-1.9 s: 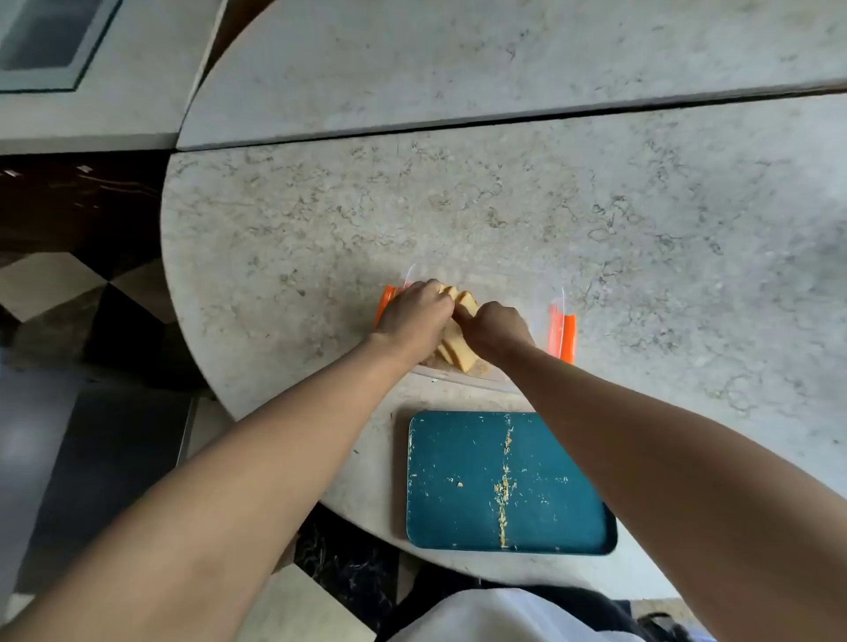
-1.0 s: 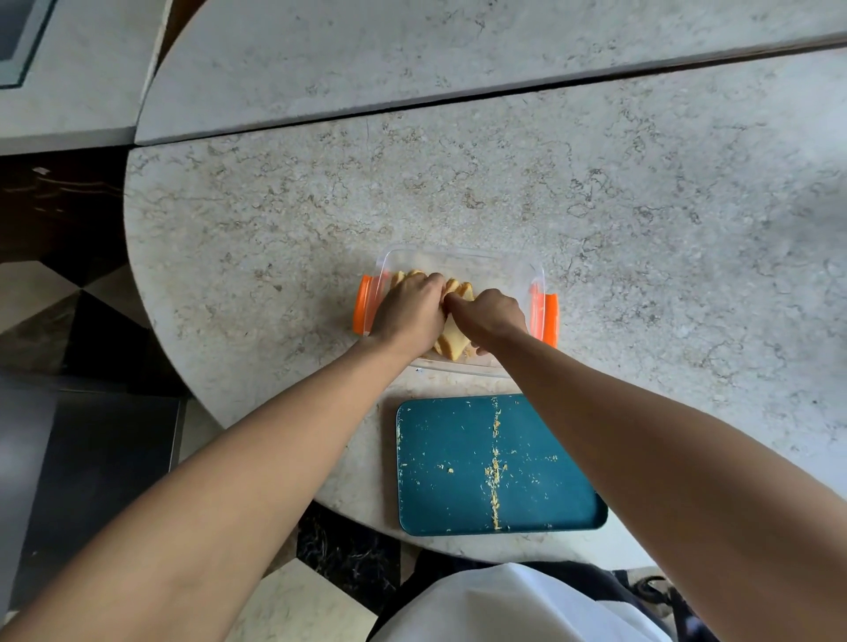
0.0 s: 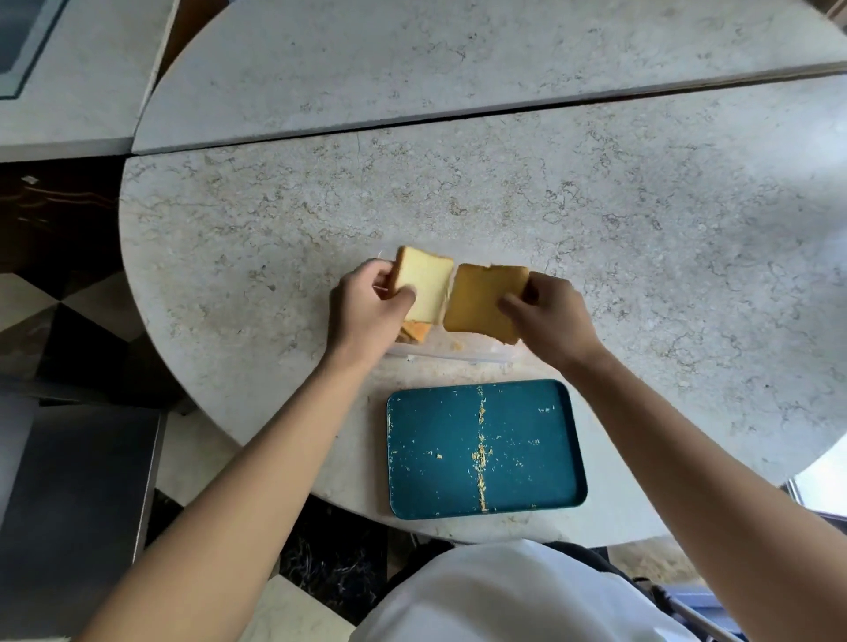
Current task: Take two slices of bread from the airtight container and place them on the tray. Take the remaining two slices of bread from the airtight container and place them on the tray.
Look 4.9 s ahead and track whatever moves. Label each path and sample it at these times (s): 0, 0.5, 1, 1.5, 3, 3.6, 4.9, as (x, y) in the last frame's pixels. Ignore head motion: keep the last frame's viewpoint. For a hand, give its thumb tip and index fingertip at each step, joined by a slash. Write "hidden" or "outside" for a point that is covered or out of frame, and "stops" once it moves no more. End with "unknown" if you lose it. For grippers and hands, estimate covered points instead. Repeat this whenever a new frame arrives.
pale square bread slice: (422, 283) (417, 430) (445, 416) stops
square bread slice: (486, 302) (544, 431) (527, 409) stops
pale square bread slice: (391, 305) (391, 305) (391, 305) (391, 305) (388, 289) (410, 307) (420, 311)
bread slice with browned side: (414, 328) (414, 328) (414, 328) (414, 328) (411, 294) (442, 300) (446, 299)
left hand: (407, 294)/(406, 284) (395, 439)/(394, 426) (429, 424)/(422, 410) (394, 364)/(407, 360) (398, 313)/(407, 296) (405, 316)/(411, 304) (429, 300)/(425, 298)
right hand: (512, 305)/(517, 320) (563, 424)/(548, 421) (547, 401)/(546, 398) (518, 339)/(507, 331) (385, 292)/(434, 291) (436, 279)/(437, 305) (444, 295)/(446, 302)

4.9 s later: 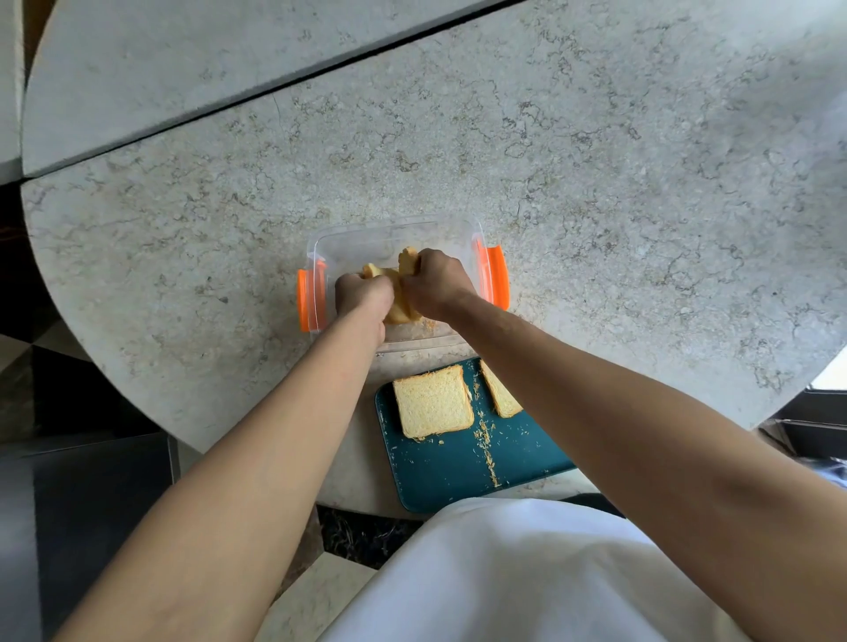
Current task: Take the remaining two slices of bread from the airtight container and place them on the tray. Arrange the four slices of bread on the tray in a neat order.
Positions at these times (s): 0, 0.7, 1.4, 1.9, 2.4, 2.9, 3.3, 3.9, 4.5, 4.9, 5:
pale square bread slice: (388, 294) (374, 394) (443, 453) (441, 460) (444, 462) (444, 462) (444, 462) (440, 463) (441, 469) stops
bread slice with browned side: (410, 279) (506, 360) (540, 435) stops
left hand: (394, 281)/(389, 279) (364, 417)/(364, 397) (436, 452)/(419, 433) (404, 451)/(396, 433) (402, 417)/(389, 399) (401, 427)/(385, 408) (397, 421)/(382, 403) (406, 464)/(395, 443) (411, 468)/(408, 445) (391, 460)/(378, 431) (387, 458)/(366, 422)
right hand: (408, 273)/(414, 278) (530, 364)/(518, 350) (561, 423)/(567, 394) (513, 406)/(505, 381) (466, 398)/(474, 404) (450, 398)/(459, 409) (442, 394)/(448, 408) (459, 441)/(470, 447) (461, 453)/(466, 451) (450, 412)/(462, 404) (445, 407)/(457, 389)

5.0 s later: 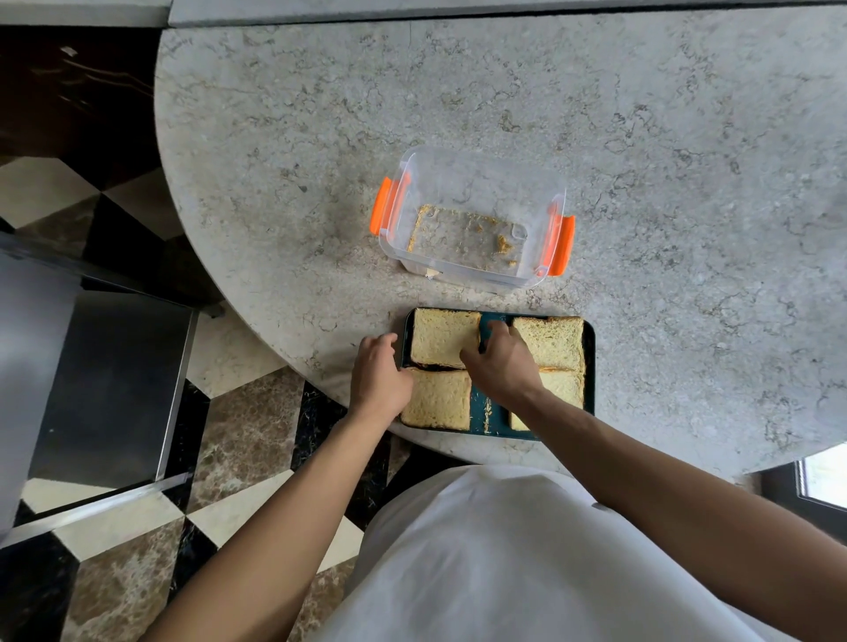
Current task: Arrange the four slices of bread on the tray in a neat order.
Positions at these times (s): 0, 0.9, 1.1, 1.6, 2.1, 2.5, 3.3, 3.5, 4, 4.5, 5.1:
left hand: (399, 373)/(392, 336) (421, 350)/(421, 327) (459, 344)/(463, 328) (515, 346)/(512, 325) (526, 349)/(523, 329) (526, 354)/(522, 332) (526, 358)/(523, 337) (527, 357)/(523, 335) (518, 376)/(523, 371) (527, 383)/(528, 382) (520, 386)/(525, 373)
right hand: (469, 344)/(483, 337) (472, 341)/(484, 321) (516, 335)/(521, 319) (576, 353)/(585, 343) (581, 355)/(592, 343) (569, 359)/(584, 326) (569, 364)/(586, 332) (570, 361)/(584, 333) (589, 389)/(591, 373) (588, 393)/(586, 388) (591, 399)/(589, 386)

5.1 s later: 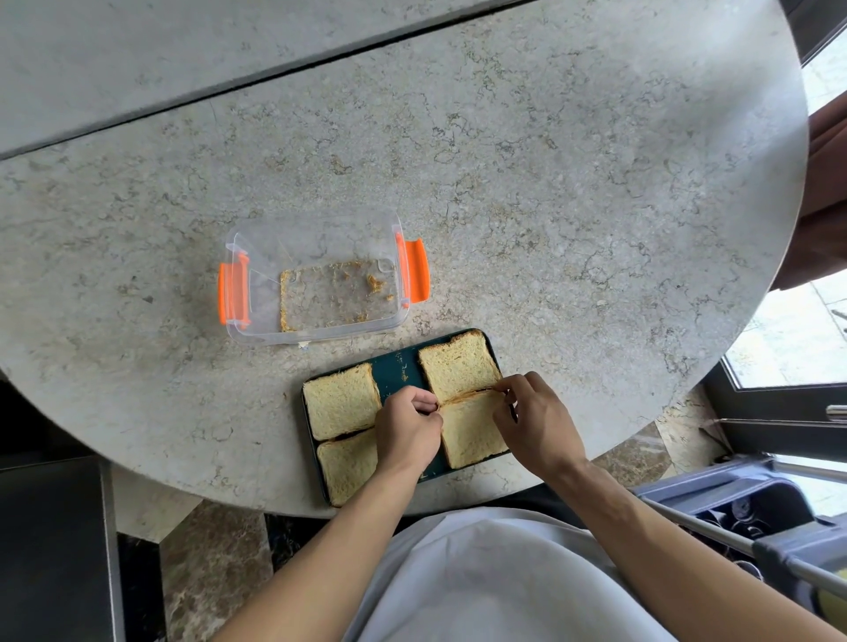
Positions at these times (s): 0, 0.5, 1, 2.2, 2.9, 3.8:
left hand: (437, 416)/(437, 402) (445, 404)/(440, 401) (434, 413)/(433, 396) (438, 417)/(435, 401) (387, 446)/(347, 398) (388, 459)/(338, 408)
right hand: (505, 403)/(501, 389) (495, 414)/(482, 387) (488, 417)/(479, 392) (483, 405)/(480, 382) (432, 414)/(430, 357) (445, 445)/(447, 383)

